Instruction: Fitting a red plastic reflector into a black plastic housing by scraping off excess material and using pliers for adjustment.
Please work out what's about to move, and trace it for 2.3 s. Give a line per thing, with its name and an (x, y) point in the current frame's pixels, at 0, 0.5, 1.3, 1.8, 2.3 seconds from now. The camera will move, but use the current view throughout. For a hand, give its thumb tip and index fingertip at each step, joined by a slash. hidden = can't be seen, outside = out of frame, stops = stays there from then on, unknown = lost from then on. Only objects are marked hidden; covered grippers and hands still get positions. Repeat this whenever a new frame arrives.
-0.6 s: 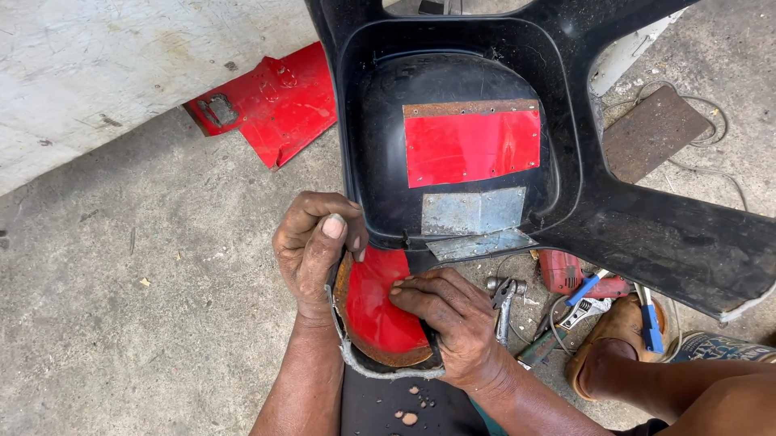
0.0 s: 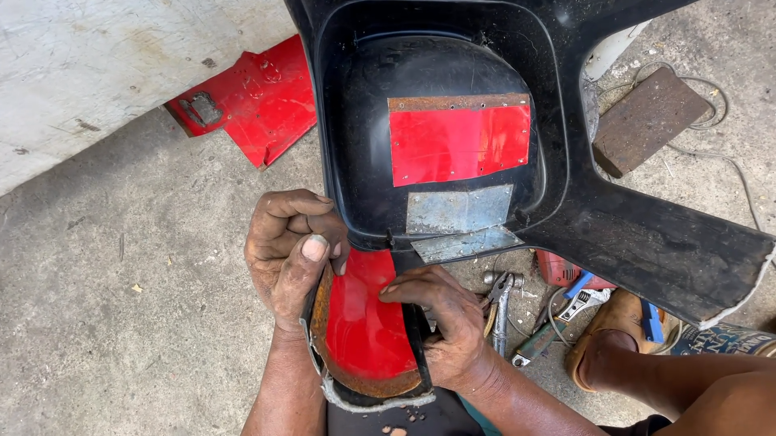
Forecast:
black plastic stool housing with metal patches: (451, 148) (451, 146) (446, 162) (439, 165) (379, 177)
curved red sheet with rusty edge: (364, 325) (365, 325) (359, 328) (354, 322) (572, 300)
left hand: (317, 239)/(322, 213) (318, 237)/(325, 211) (321, 218)/(322, 205) (320, 213)/(315, 211) (175, 186)/(177, 222)
right hand: (378, 335)/(390, 293) (380, 319)/(399, 291) (417, 414)/(385, 356) (399, 380)/(383, 361) (767, 303)/(711, 271)

